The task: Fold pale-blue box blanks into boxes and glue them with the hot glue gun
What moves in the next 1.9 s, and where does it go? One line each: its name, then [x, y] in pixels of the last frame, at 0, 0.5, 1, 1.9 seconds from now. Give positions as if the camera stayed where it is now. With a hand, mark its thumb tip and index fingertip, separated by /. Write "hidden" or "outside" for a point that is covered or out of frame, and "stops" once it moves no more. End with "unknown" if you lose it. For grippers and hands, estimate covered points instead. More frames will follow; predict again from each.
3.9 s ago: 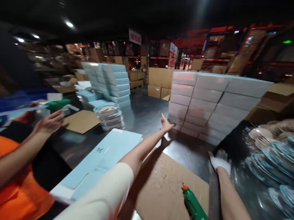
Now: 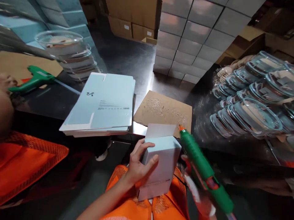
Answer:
green hot glue gun: [204, 171] [178, 167] [184, 154] [195, 128]
pale-blue box: [159, 164] [160, 161] [154, 163] [159, 174]
left hand: [156, 155]/[154, 147] [156, 160]/[154, 153] [147, 157]/[145, 149] [147, 160]/[141, 144]
right hand: [189, 165]/[182, 163] [171, 166]/[174, 172] unknown

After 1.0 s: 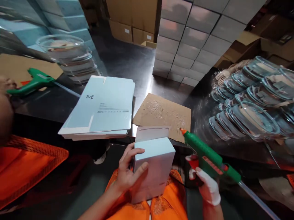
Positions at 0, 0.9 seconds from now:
green hot glue gun: [184, 155] [194, 131]
pale-blue box: [153, 166] [158, 177]
left hand: [146, 160]/[143, 152] [145, 163]/[139, 147]

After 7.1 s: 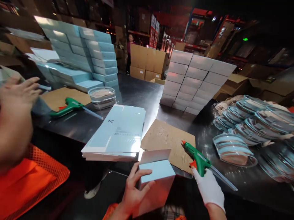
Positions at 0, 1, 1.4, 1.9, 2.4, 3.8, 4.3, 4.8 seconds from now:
green hot glue gun: [198, 159] [216, 180] [203, 186] [184, 194] hidden [199, 163] stops
pale-blue box: [155, 182] [158, 188] [162, 188] [161, 191] [158, 190] [158, 197] [199, 191] [195, 125]
left hand: [150, 181]/[148, 175] [152, 182]/[150, 177] [162, 179]/[160, 174] [161, 183]/[160, 178] [155, 178]/[152, 173] [149, 173]/[148, 176] [160, 171]/[156, 150] [162, 159]/[163, 152]
right hand: [197, 168]/[202, 174] [199, 186]/[197, 196] unknown

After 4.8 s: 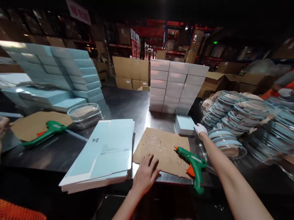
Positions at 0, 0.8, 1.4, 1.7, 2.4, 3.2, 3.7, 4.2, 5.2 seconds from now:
green hot glue gun: [193, 163] [193, 163] [198, 165] [198, 165] [198, 165] [198, 165] [198, 165] [198, 165] [220, 170]
pale-blue box: hidden hidden [104, 149] [104, 149] [143, 186] outside [147, 214] outside [161, 212]
left hand: [157, 168]/[157, 160] [159, 170]/[160, 164] [158, 178]/[163, 173] [144, 188]/[150, 176] [115, 199]/[122, 186] outside/[131, 211] unknown
right hand: [192, 121]/[194, 121] [184, 124]/[185, 120] [201, 184]/[210, 181] [209, 182]/[216, 177] [186, 199]/[187, 186] outside outside/[185, 198] [185, 205]/[182, 191] [207, 190]/[211, 189]

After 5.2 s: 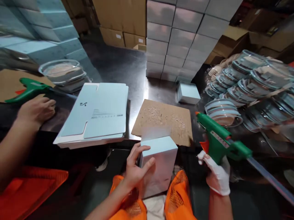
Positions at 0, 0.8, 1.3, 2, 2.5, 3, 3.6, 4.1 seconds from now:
green hot glue gun: [218, 137] hidden hidden [193, 128] stops
pale-blue box: [157, 164] [157, 161] [154, 166] [159, 170] [157, 177] [152, 170] [170, 164] [156, 159]
left hand: [151, 158]/[149, 150] [155, 161]/[153, 154] [148, 159]/[145, 152] [152, 161]/[148, 153] [149, 161]/[146, 154] [143, 151]/[140, 147] [163, 180]/[160, 147] [144, 170]/[139, 150]

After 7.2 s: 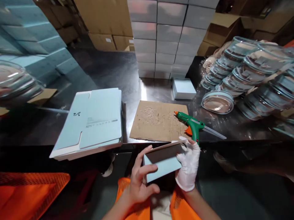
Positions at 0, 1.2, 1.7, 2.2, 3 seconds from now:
green hot glue gun: [191, 123] [178, 171] [188, 159] [196, 149] [188, 123]
pale-blue box: [163, 164] [154, 157] [152, 160] [152, 163] [158, 166]
left hand: [155, 187]/[152, 165] [152, 155]/[150, 151] [150, 159]/[148, 154] [144, 157]/[142, 153] [144, 158]/[144, 153]
right hand: [176, 152]/[186, 141] [169, 173]/[173, 171] unknown

